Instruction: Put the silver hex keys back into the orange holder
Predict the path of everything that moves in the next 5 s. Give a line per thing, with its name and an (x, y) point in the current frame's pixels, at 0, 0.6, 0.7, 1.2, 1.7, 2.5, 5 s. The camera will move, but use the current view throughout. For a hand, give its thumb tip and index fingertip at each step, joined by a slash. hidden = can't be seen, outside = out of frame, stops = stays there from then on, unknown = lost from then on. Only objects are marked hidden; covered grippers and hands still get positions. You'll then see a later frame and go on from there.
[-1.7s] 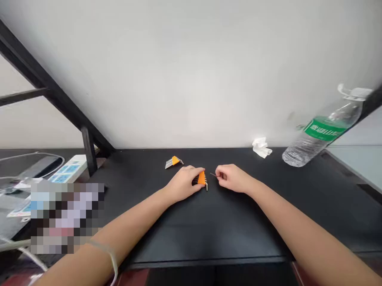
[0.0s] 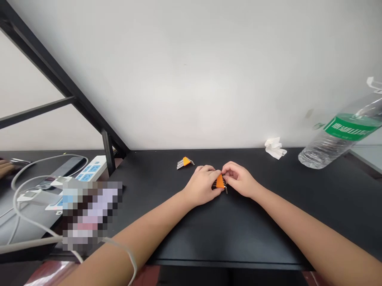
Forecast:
orange holder with hex keys: (220, 182) (215, 179) (215, 178) (216, 178) (217, 179) (216, 181) (218, 189)
small silver hex key: hidden (235, 169) (234, 172) (222, 173) (221, 173) (221, 175) hidden
left hand: (221, 189)/(223, 177) (217, 184)/(219, 172) (216, 183)/(219, 170) (216, 184)/(218, 172) (216, 185)/(218, 173) (216, 185)/(219, 175) (219, 194)/(224, 184)
right hand: (224, 177)/(222, 177) (243, 171)/(242, 174) (242, 177)/(242, 178) (230, 176)/(230, 179) stops

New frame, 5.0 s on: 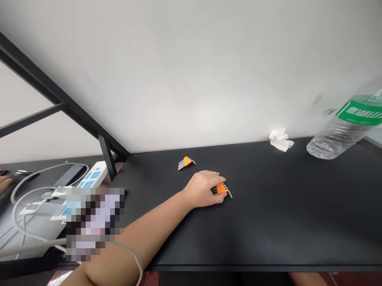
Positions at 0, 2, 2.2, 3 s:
orange holder with hex keys: (221, 189) (220, 182) (220, 184) (214, 178)
left hand: (223, 194)/(228, 183) (221, 183)/(225, 174) (221, 186)/(224, 173) (215, 183)/(217, 168)

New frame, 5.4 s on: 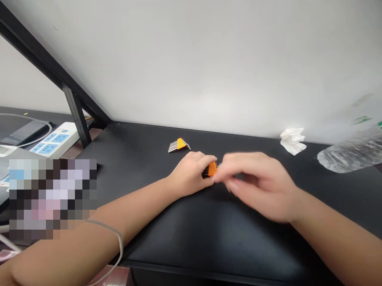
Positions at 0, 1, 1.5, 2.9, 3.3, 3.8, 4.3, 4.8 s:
orange holder with hex keys: (212, 169) (220, 147) (220, 149) (226, 147) stops
orange hex key holder: (181, 144) (181, 144) (194, 154) (202, 165) (199, 164) (199, 165) (198, 164) (188, 149)
bunch of silver hex keys: hidden hidden (198, 158) (210, 166) (210, 164) (212, 165) (213, 164) (208, 165)
left hand: (214, 176)/(216, 162) (184, 151)/(179, 143) (196, 164)/(194, 151) (204, 176)/(202, 163) (200, 172)/(200, 160) (201, 176)/(201, 160) (200, 176)/(202, 158) (191, 157)/(188, 146)
right hand: (229, 182)/(219, 188) (223, 153)/(218, 149) (216, 159)/(212, 148) (212, 169)/(209, 173) (215, 170)/(216, 173) (216, 160)/(219, 171) (224, 161)/(227, 167) (214, 155)/(221, 162)

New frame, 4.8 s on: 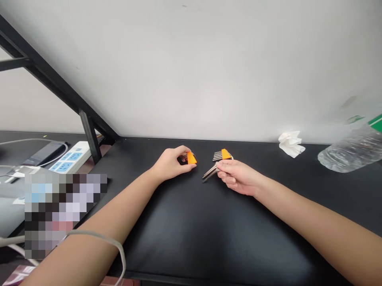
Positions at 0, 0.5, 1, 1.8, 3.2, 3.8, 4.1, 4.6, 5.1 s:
orange hex key holder: (191, 158) (194, 160) (193, 159) (194, 160) (198, 164) (206, 177) (204, 173) (193, 159) (192, 159)
bunch of silver hex keys: (210, 172) (219, 178) (218, 176) (210, 174) (206, 182) stops
left hand: (193, 166)/(191, 156) (197, 168)/(194, 157) (196, 167)/(193, 157) (198, 168)/(195, 157) (200, 173)/(199, 158) (207, 186)/(210, 171) (206, 179)/(207, 166) (195, 166)/(192, 154) (195, 166)/(192, 153)
right hand: (214, 162)/(222, 168) (218, 165)/(223, 174) (225, 171)/(227, 173) (222, 173)/(214, 172) (212, 182)/(209, 177) (207, 173)/(211, 179) (209, 166)/(213, 175) (219, 167)/(225, 176) (223, 171)/(235, 178)

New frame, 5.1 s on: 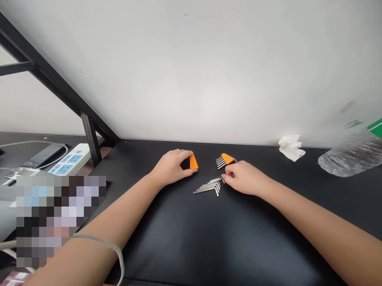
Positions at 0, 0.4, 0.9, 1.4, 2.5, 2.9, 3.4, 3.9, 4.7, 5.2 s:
orange hex key holder: (193, 162) (195, 162) (195, 165) (196, 167) (204, 175) (200, 171) (202, 167) stops
large silver hex key: hidden (206, 190) (203, 193) (208, 189) (207, 182) (203, 179) (206, 174) (205, 171) (208, 173) (207, 174)
long silver hex key: hidden hidden hidden hidden hidden hidden (211, 190) (212, 178) (215, 167) (213, 168)
left hand: (196, 170)/(194, 156) (197, 170)/(195, 156) (195, 172)/(197, 158) (198, 174)/(197, 163) (207, 182)/(204, 171) (198, 179)/(201, 169) (202, 175)/(205, 160) (203, 172)/(201, 157) (203, 174)/(204, 159) (204, 174)/(203, 160)
right hand: (224, 175)/(236, 182) (220, 184)/(220, 185) (217, 193)/(219, 195) (223, 187)/(225, 191) (207, 180)/(211, 180) (221, 188)/(223, 191) (223, 192)/(225, 193) (226, 183)/(228, 186) (226, 166)/(222, 171) (224, 167)/(220, 173)

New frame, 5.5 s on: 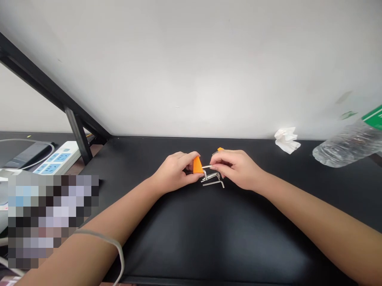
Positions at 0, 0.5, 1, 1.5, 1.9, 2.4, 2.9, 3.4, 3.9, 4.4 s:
orange hex key holder: (198, 165) (200, 167) (197, 162) (195, 159) (197, 164) (201, 166) (197, 161) (199, 164) (200, 164) (204, 170)
large silver hex key: (205, 172) (207, 174) (203, 169) (201, 167) (204, 171) (207, 175) (202, 168) (205, 171) (207, 171) (212, 178)
medium silver hex key: (213, 184) (213, 184) (212, 184) (211, 171) (208, 164) (207, 167) hidden hidden hidden hidden
slim silver hex key: hidden hidden hidden hidden hidden hidden (211, 182) (209, 161) (209, 161) (211, 167)
left hand: (201, 173)/(200, 160) (204, 174)/(203, 161) (200, 169)/(201, 154) (197, 168)/(199, 150) (199, 171)/(202, 155) (201, 173)/(205, 157) (195, 169)/(201, 152) (201, 172)/(202, 155) (202, 173)/(203, 153) (206, 180)/(208, 160)
right hand: (214, 165)/(213, 171) (206, 168)/(209, 171) (220, 185)/(223, 186) (226, 175)/(226, 180) (220, 165)/(213, 169) (217, 168)/(212, 171) (221, 180)/(222, 183) (223, 166)/(222, 169) (221, 163)/(219, 169) (213, 166)/(212, 167)

